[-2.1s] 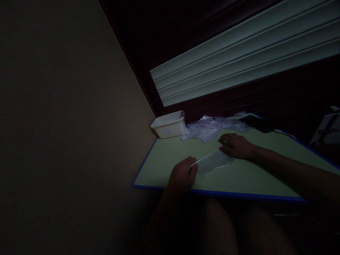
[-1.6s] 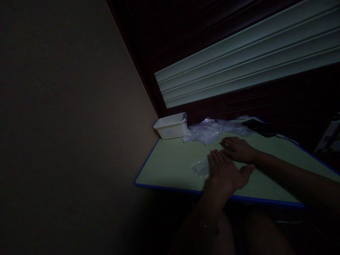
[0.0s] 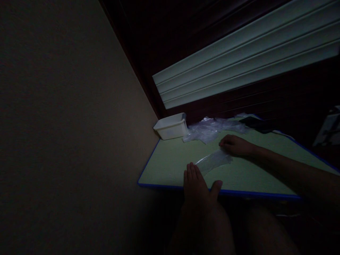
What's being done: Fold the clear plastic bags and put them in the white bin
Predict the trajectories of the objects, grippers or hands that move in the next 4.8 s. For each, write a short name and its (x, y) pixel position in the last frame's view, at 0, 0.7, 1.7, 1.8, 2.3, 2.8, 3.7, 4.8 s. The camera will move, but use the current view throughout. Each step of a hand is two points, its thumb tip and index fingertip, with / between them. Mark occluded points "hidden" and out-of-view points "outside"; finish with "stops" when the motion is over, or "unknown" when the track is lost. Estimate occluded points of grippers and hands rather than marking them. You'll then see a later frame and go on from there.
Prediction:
clear plastic bag: (214, 161) (214, 160) (215, 159) (215, 160) (215, 160) (216, 159) (206, 164) (216, 162)
left hand: (219, 183)/(196, 166) (220, 183)/(197, 165) (219, 183)/(197, 165) (220, 183)/(197, 166) (221, 182)/(197, 166) (221, 183)/(198, 166) (250, 156)/(221, 147) (200, 161)/(192, 155)
right hand: (222, 145)/(220, 147) (221, 147)/(224, 149) (218, 139)/(226, 149) (217, 139)/(227, 150) (218, 143)/(228, 153) stops

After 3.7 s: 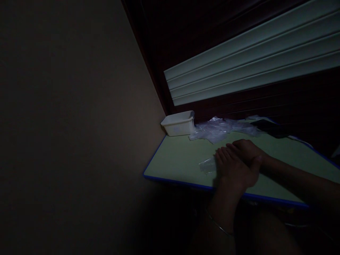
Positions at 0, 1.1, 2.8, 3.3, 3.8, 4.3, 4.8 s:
clear plastic bag: (211, 164) (222, 163) (232, 161) (237, 153) (240, 147) (232, 158) (225, 153)
left hand: (260, 160)/(228, 148) (205, 161)/(198, 154) (226, 145)/(232, 152) (225, 146)/(231, 155) (226, 146)/(230, 157) (227, 145)/(227, 149) (224, 144)/(225, 146)
right hand: (227, 145)/(235, 154) (226, 145)/(234, 154) (231, 137)/(232, 143) unknown

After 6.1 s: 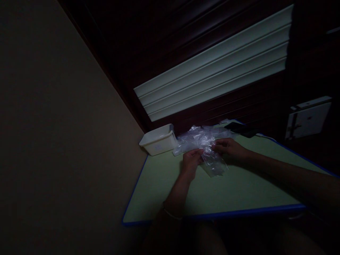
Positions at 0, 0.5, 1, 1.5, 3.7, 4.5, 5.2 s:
clear plastic bag: (211, 157) (213, 160) (215, 161) (214, 159) (210, 154) (210, 154) (224, 166)
left hand: (204, 150)/(204, 150) (204, 150)/(203, 150) (202, 152)/(201, 150) (203, 150)/(201, 145) (209, 154)/(207, 155) (206, 152)/(206, 153) (218, 164)/(216, 165)

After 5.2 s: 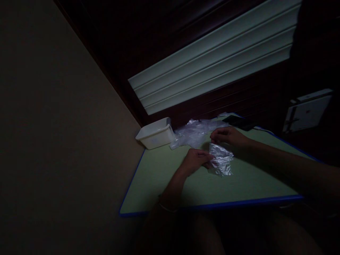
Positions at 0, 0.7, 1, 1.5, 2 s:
clear plastic bag: (220, 159) (218, 160) (217, 158) (216, 163) (209, 153)
left hand: (215, 157)/(213, 158) (213, 154)/(211, 156) (212, 152)/(212, 155) (208, 147)/(206, 148) (199, 144)/(199, 145)
right hand: (210, 139)/(212, 141) (209, 146)/(212, 149) (209, 145)/(213, 148) (208, 150)/(210, 152) (211, 141)/(215, 144)

